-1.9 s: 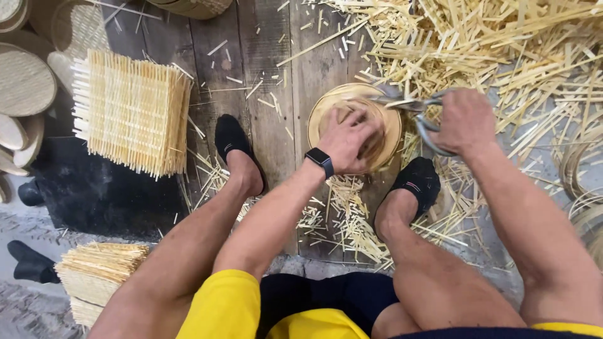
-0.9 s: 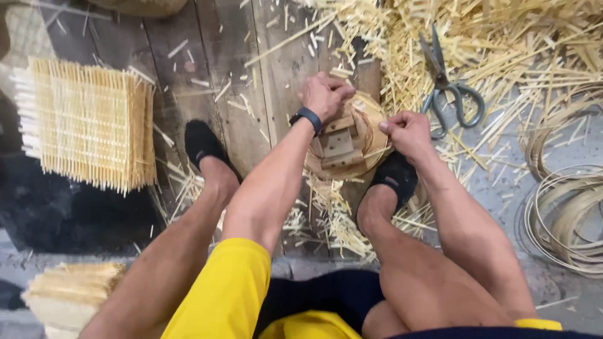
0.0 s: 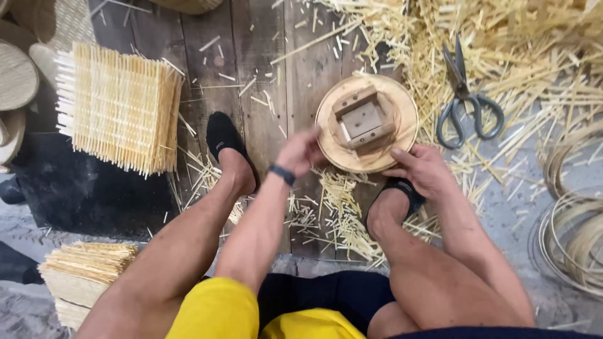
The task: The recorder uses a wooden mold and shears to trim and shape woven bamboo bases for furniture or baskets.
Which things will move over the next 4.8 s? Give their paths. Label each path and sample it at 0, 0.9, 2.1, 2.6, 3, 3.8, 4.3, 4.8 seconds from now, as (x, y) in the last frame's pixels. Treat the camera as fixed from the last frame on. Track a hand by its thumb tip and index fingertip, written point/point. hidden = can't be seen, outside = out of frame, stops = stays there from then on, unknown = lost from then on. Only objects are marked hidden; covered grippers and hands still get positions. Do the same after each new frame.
round wooden mold with handle: (367, 123) (369, 118) (450, 120) (422, 133) (409, 135) (340, 113) (347, 111) (344, 105)
round woven bamboo tray: (367, 123) (363, 101) outside outside outside hidden hidden hidden
woven bamboo mat: (111, 108) (111, 108) (111, 108) (111, 108) (111, 108) (111, 108) (146, 112) (156, 107)
stack of woven bamboo mats: (119, 110) (119, 110) (119, 110) (119, 110) (119, 110) (119, 110) (152, 114) (166, 117)
left hand: (318, 128)/(326, 133) (332, 102)/(337, 94) outside outside outside (193, 106)/(176, 93) (195, 143)/(177, 130) (179, 136)/(160, 137)
right hand: (398, 148)/(393, 153) (355, 152)/(387, 102) (447, 141)/(499, 104) (425, 152)/(473, 107) (414, 157)/(460, 105) (389, 128)/(383, 127) (394, 127)/(385, 132) (394, 127)/(387, 135)

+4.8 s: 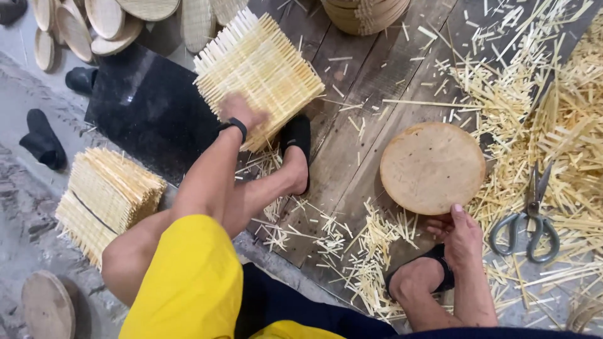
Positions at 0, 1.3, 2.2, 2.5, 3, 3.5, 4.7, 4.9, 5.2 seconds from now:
woven bamboo mat: (258, 77) (444, 177) (451, 165) (468, 169) (454, 179) stops
bamboo hoop: hidden hidden hidden hidden outside outside (467, 290) (472, 271) (530, 176)
left hand: (261, 111)/(243, 102) (383, 155)/(379, 147) (402, 197)/(431, 183) (402, 204)/(439, 184) (402, 199)/(442, 181) (466, 208)/(496, 174) (505, 134)/(475, 200) (506, 136)/(481, 181) (459, 101)/(461, 122)
right hand: (457, 208)/(444, 211) (470, 201)/(484, 191) (464, 195)/(472, 191) (497, 216)/(513, 212) outside outside (473, 207)/(479, 213) (486, 193)/(515, 188) outside

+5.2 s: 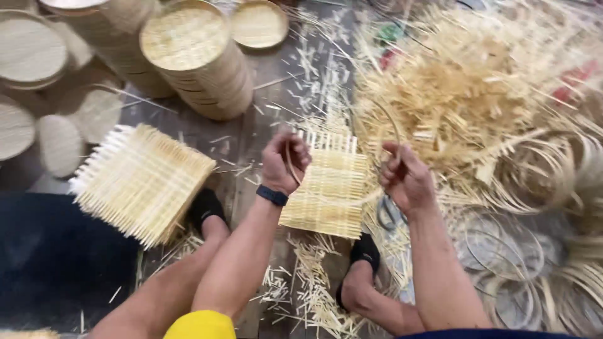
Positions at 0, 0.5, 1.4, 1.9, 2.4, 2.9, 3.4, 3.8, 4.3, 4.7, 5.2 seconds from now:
large metal shears: (386, 205) (386, 205) (386, 205) (386, 205) (386, 205) (386, 205) (386, 205) (386, 205) (381, 204) (390, 214) (364, 199)
round wooden mold with handle: hidden hidden hidden hidden hidden hidden hidden (331, 168) (324, 198) (333, 186) (331, 199)
woven bamboo mat: (323, 188) (323, 188) (323, 188) (323, 188) (323, 188) (323, 182) (317, 193) (333, 166) (329, 196) (339, 182) (336, 196)
bamboo hoop: (343, 151) (330, 170) (311, 184) (314, 189) (317, 187) (322, 182) (317, 196) (331, 168) (324, 198) (333, 186) (331, 199)
left hand: (286, 124)/(294, 136) (283, 126)/(286, 141) (277, 184)/(271, 181) (279, 186)/(273, 183) (280, 189)/(275, 185) (318, 152)/(320, 154) (314, 159)/(309, 165) (324, 171)/(323, 158) (338, 209)/(309, 188) (341, 209)/(324, 165) (336, 218)/(330, 175)
right hand: (409, 143)/(386, 144) (382, 147)/(364, 154) (345, 185)/(349, 182) (349, 185)/(352, 181) (350, 189)/(353, 185) (299, 214)/(299, 190) (329, 159)/(331, 167) (420, 190)/(426, 196) (382, 227)/(393, 212) (378, 228)/(389, 227) (371, 211)/(384, 205)

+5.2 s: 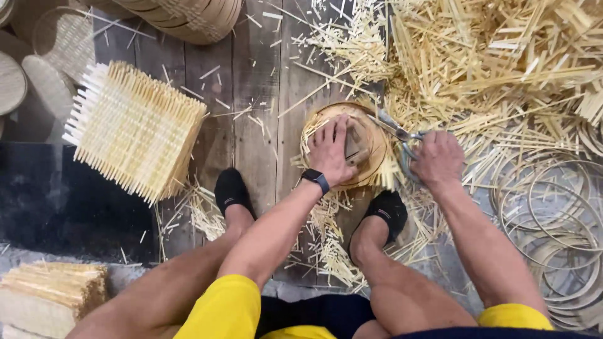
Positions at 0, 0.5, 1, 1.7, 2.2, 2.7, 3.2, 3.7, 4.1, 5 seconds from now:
large metal shears: (402, 136) (407, 136) (400, 138) (392, 126) (390, 128) (400, 135) (397, 136) (402, 134) (400, 130) (455, 120)
left hand: (353, 168)/(343, 114) (339, 174)/(358, 123) (354, 162)/(344, 118) (340, 167)/(370, 140) (354, 179)/(340, 125) (342, 184)/(353, 125) (352, 178)/(346, 122) (344, 183)/(363, 135) (354, 184)/(367, 150) (356, 183)/(356, 153)
right hand: (409, 153)/(429, 144) (419, 149)/(431, 142) (405, 150)/(427, 136) (407, 147)/(425, 134) (400, 149)/(420, 132) (415, 144)/(426, 139) (413, 151)/(426, 149) (408, 151)/(427, 138) (403, 148)/(430, 138) (429, 150)/(464, 144)

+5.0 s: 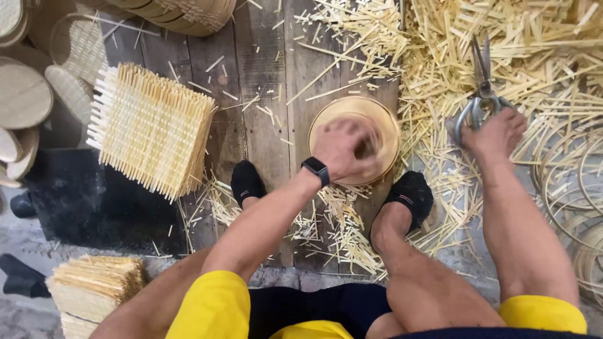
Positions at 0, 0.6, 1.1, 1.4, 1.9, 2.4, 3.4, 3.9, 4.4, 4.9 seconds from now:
round wooden mold with handle: (354, 140) (359, 144) (355, 148) (359, 146) (364, 128) (362, 142) (461, 136) (460, 134) (456, 139) (442, 148)
woven bamboo mat: (354, 140) (359, 144) (355, 148) (359, 146) (364, 128) (361, 134) (342, 118) outside outside outside
bamboo hoop: (354, 140) (359, 144) (355, 148) (359, 146) (364, 128) (361, 134) (342, 118) outside outside outside
left hand: (371, 168)/(370, 136) (361, 100)/(355, 99) (314, 137)/(312, 138) (319, 140)/(314, 138) (341, 159)/(345, 156) (322, 122)/(328, 125) (303, 155)/(311, 132) outside outside outside
right hand: (456, 127)/(499, 116) (397, 135)/(400, 134) (392, 161)/(393, 162) (398, 159)/(398, 164) (392, 160)/(389, 158) (355, 175)/(371, 125) (452, 175)/(505, 121) (455, 170)/(504, 124) (451, 172)/(497, 124) (441, 181)/(478, 132)

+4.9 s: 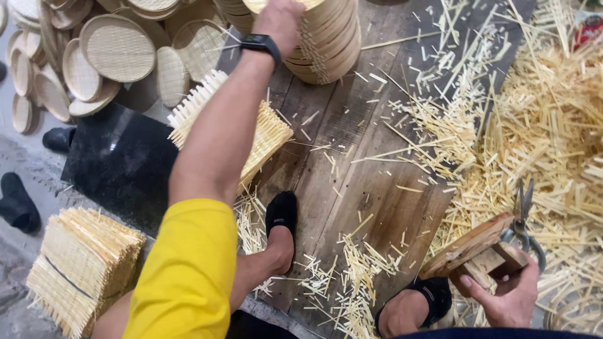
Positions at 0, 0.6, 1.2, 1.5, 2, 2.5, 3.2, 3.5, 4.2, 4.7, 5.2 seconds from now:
round wooden mold with handle: (473, 252) (411, 207) (395, 193) (395, 193) (395, 193) (395, 193) hidden hidden hidden hidden hidden
woven bamboo mat: (236, 130) (236, 130) (232, 117) (234, 118) (236, 123) (223, 111) (403, 193) stops
thin bamboo hoop: hidden hidden hidden hidden hidden hidden hidden hidden outside (567, 240) (454, 300)
left hand: (292, 21)/(297, 17) (376, 182)/(375, 175) (250, 151)/(241, 138) (252, 166)/(239, 153) (253, 160)/(239, 139) (243, 127)/(238, 134) (360, 188)/(353, 172) (355, 185)/(350, 177) (376, 164)/(362, 140) (461, 185)/(479, 181) (423, 179)/(445, 227)
right hand: (466, 279)/(507, 252) (459, 216)/(440, 204) (443, 227)/(434, 227) (441, 230)/(430, 229) (443, 232)/(431, 230) (453, 233)/(440, 231) (433, 220)/(439, 212) (449, 228)/(460, 224) outside outside (445, 229)/(458, 219)

